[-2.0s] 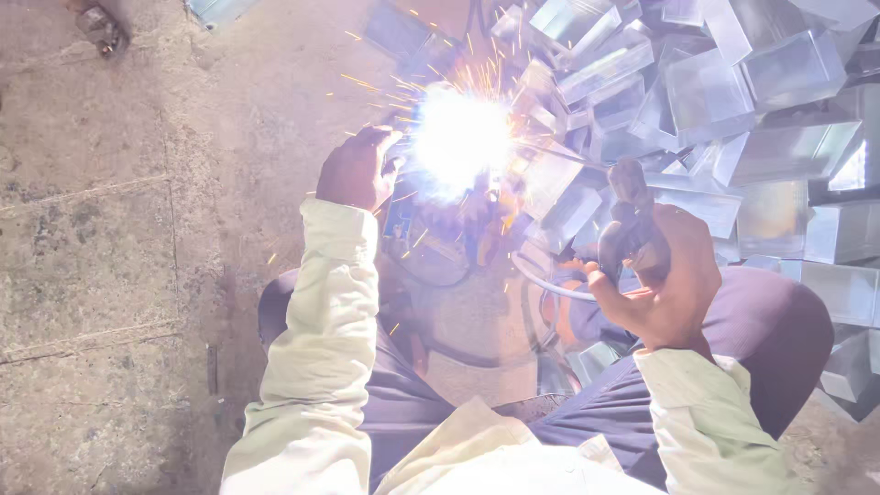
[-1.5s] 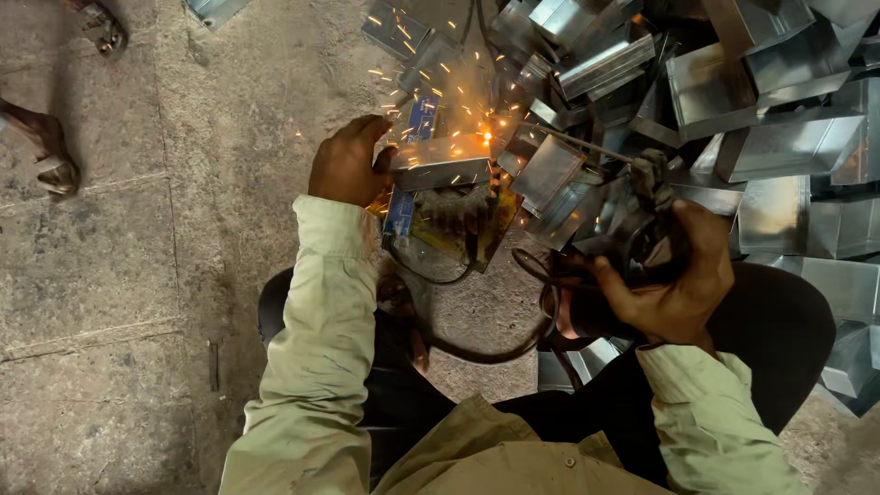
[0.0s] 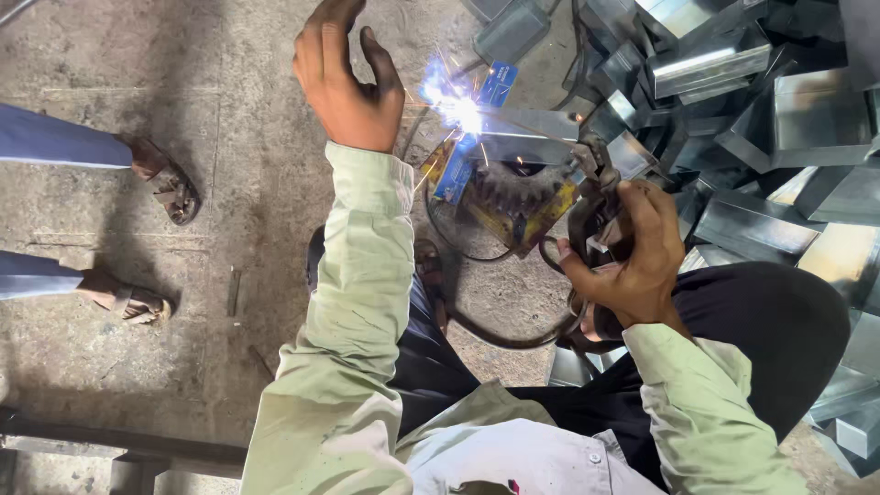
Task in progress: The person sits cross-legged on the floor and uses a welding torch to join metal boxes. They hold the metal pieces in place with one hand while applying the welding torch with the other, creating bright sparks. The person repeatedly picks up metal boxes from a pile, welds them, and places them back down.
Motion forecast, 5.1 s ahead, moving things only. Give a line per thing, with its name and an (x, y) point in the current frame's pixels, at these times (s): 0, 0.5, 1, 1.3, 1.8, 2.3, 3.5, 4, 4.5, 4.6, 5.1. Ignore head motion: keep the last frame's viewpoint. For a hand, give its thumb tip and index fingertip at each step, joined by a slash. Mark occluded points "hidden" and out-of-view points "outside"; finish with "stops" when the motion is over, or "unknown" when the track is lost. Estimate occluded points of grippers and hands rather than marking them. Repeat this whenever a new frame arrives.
welding electrode holder with rod: (600, 199) (615, 201) (740, 197) (756, 201) (761, 208) (726, 215) (704, 222) (700, 221) (703, 218) (729, 210) (653, 251)
folded sheet metal box: (525, 138) (525, 138) (525, 141) (510, 116) (507, 155) (495, 108) (501, 107) stops
left hand: (367, 37)/(357, 1) (364, 27)/outside (509, 144)/(521, 84) (496, 137)/(509, 123) (467, 134)/(470, 122) (489, 119)/(493, 112) (486, 140)/(487, 97) stops
right hand: (567, 243)/(624, 186) (579, 242)/(631, 207) (667, 231)/(785, 197) (672, 236)/(796, 207) (678, 239)/(802, 213) (662, 244)/(773, 207) (654, 257)/(742, 213) (652, 258)/(736, 213) (655, 256)/(743, 210) (675, 248)/(770, 208) (629, 275)/(695, 235)

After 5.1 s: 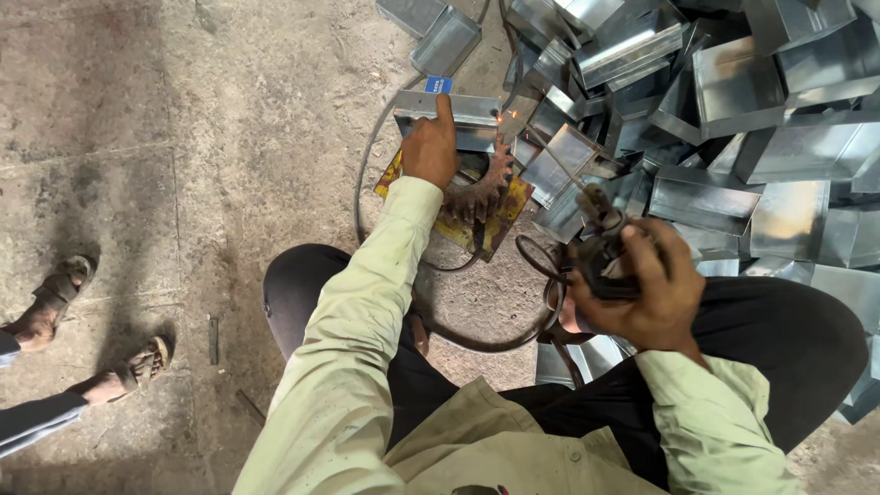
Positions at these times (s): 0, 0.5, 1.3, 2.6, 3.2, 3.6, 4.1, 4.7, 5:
welding electrode holder with rod: (605, 245) (630, 223) (632, 219) (553, 193) (484, 175) (496, 170) (486, 174) (509, 178) (590, 170)
left hand: (448, 153)/(440, 104) (449, 153)/(440, 104) (448, 143)/(440, 100) (485, 192)/(481, 166) (499, 222)/(495, 210) (500, 217)/(494, 205) (502, 219)/(496, 205) (504, 212)/(499, 205) (492, 220)/(488, 216)
right hand: (588, 270)/(639, 225) (596, 257)/(656, 208) (594, 259)/(641, 213) (524, 242)/(572, 186) (469, 220)/(498, 160) (476, 220)/(508, 174) (472, 219)/(501, 159) (488, 214)/(517, 178) (551, 213)/(611, 160)

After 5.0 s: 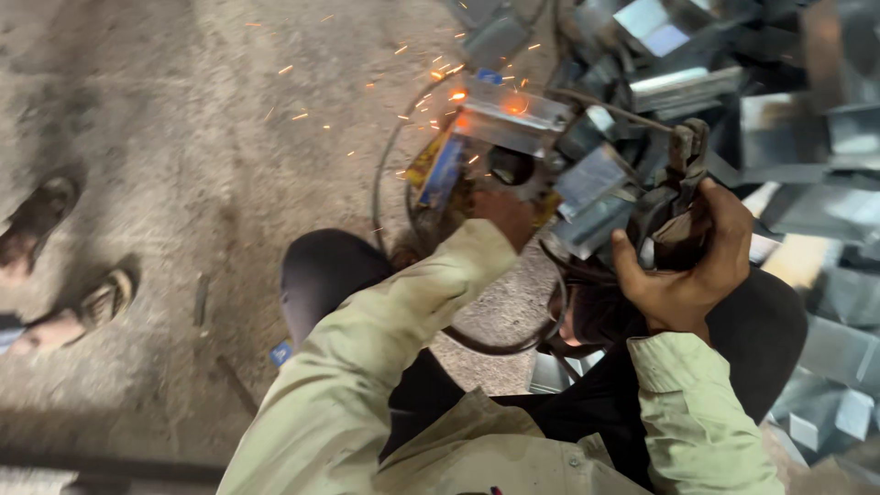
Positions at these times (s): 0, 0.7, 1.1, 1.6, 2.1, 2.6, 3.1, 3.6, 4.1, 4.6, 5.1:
welding electrode holder with rod: (674, 193) (717, 226) (724, 224) (768, 221) (762, 231) (861, 249) outside outside outside (721, 245) (729, 256)
folded sheet metal box: (510, 118) (510, 118) (510, 118) (510, 118) (507, 116) (488, 190) hidden hidden hidden hidden hidden
folded sheet metal box: (591, 176) (591, 176) (591, 176) (591, 176) (591, 176) (591, 176) (591, 176) (602, 172) (609, 137) (497, 164) (507, 145)
left hand: (522, 222)/(518, 218) (503, 238)/(510, 212) (519, 227)/(517, 205) (501, 197)/(505, 181) (495, 130)/(502, 115) (464, 143)/(466, 134) (558, 99)/(563, 71) (598, 211)/(596, 200) (576, 145)/(569, 125) (489, 177)/(493, 139) (496, 157)/(502, 113)
right hand: (618, 228)/(703, 187) (669, 260)/(754, 222) (669, 262)/(733, 232) (697, 253)/(807, 222) (695, 256)/(805, 232) (769, 273)/outside (862, 300)/outside (843, 294)/outside (765, 270)/outside (661, 270)/(772, 238) (674, 278)/(772, 244)

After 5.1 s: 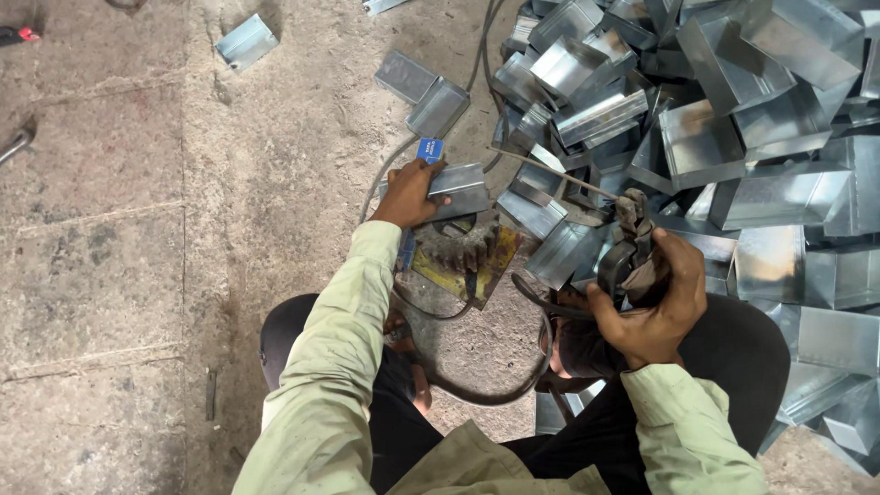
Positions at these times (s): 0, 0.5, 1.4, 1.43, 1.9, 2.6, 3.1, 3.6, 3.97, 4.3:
welding electrode holder with rod: (631, 250) (618, 250) (618, 241) (617, 241) (609, 240) (621, 231) (529, 237) (523, 238) (528, 236) (531, 241)
left hand: (446, 206)/(443, 168) (453, 193)/(443, 139) (398, 131)/(386, 104) (398, 131)/(386, 104) (397, 131)/(385, 105) (376, 119)/(363, 93) (292, 106)/(270, 93) (285, 108)/(251, 97) (288, 106)/(248, 92) (289, 107)/(258, 96)
right hand: (595, 280)/(658, 232) (589, 280)/(639, 230) (583, 270)/(638, 223) (583, 271)/(636, 222) (582, 270)/(626, 221) (586, 265)/(646, 217) (514, 270)/(545, 218) (511, 271)/(538, 219) (514, 273)/(536, 245) (516, 271)/(543, 220)

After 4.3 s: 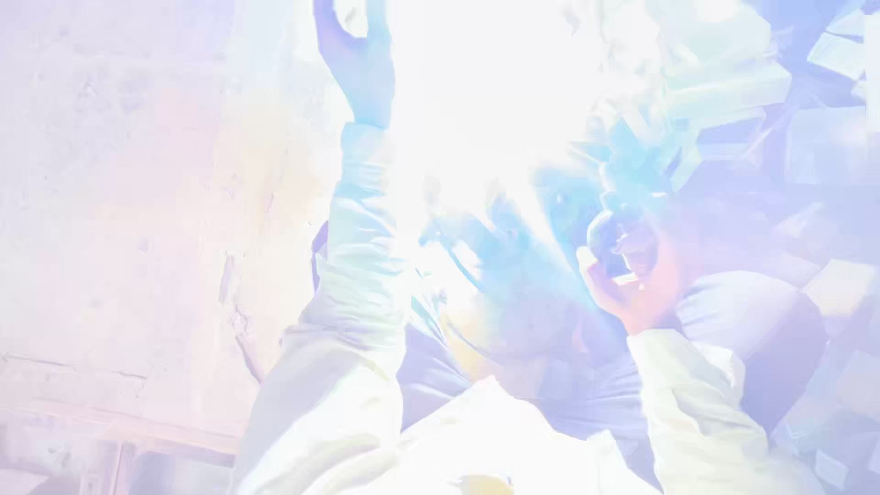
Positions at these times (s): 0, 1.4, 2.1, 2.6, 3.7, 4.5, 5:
welding electrode holder with rod: (622, 220) (783, 240) (729, 247) (716, 254) (713, 249) (711, 246) (627, 231)
folded sheet metal box: hidden (534, 164) (543, 125) (540, 129) (540, 125) (537, 126) (536, 133)
left hand: outside (494, 154)/(506, 129) (515, 144)/(518, 126) (514, 167)/(512, 163) (514, 164)/(508, 166) (514, 169)/(511, 166) (522, 166)/(513, 151)
right hand: (590, 248)/(648, 201) (697, 253)/(826, 245) (678, 271)/(770, 237) (673, 279)/(757, 239) (670, 275)/(750, 234) (669, 272)/(751, 235) (594, 260)/(659, 211)

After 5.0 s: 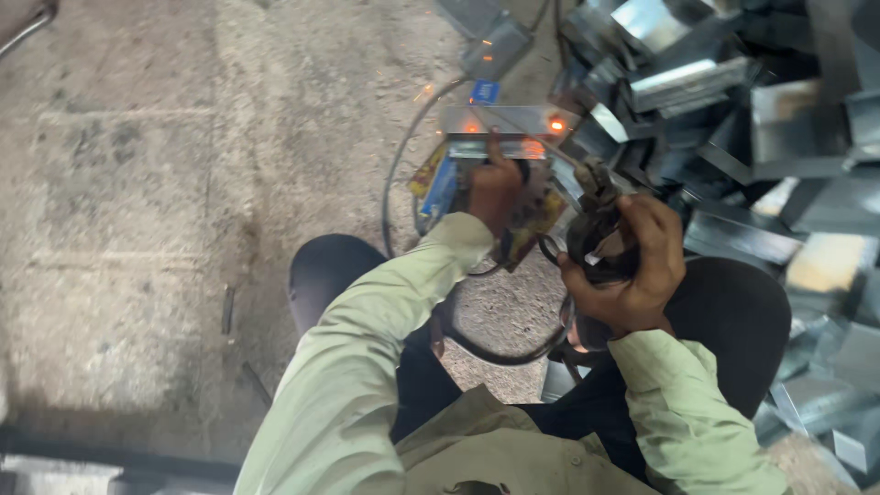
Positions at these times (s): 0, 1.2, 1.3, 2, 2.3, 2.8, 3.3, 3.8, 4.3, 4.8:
welding electrode holder with rod: (598, 220) (537, 201) (538, 202) (673, 200) (748, 199) (879, 233) outside outside outside (786, 230)
folded sheet metal box: (506, 132) (513, 119) (513, 120) (497, 140) (467, 123) (469, 160) (439, 49) outside stops
folded sheet metal box: (797, 129) (797, 129) (797, 129) (797, 129) (797, 129) (797, 129) (797, 129) (801, 112) (622, 156) (478, 202)
left hand: (501, 166)/(491, 152) (510, 179)/(498, 169) (512, 177)/(500, 168) (498, 151)/(497, 136) (473, 119)/(475, 111) (456, 128)/(461, 117) (604, 151)/(620, 101) (755, 173)/(777, 140) (578, 188)/(598, 131) (507, 194)/(545, 160)
right hand: (570, 251)/(625, 198) (523, 233)/(561, 179) (525, 235)/(562, 180) (609, 231)/(711, 194) (669, 221)/(791, 201) (791, 254)/outside outside outside (811, 239)/outside (703, 237)/(831, 235)

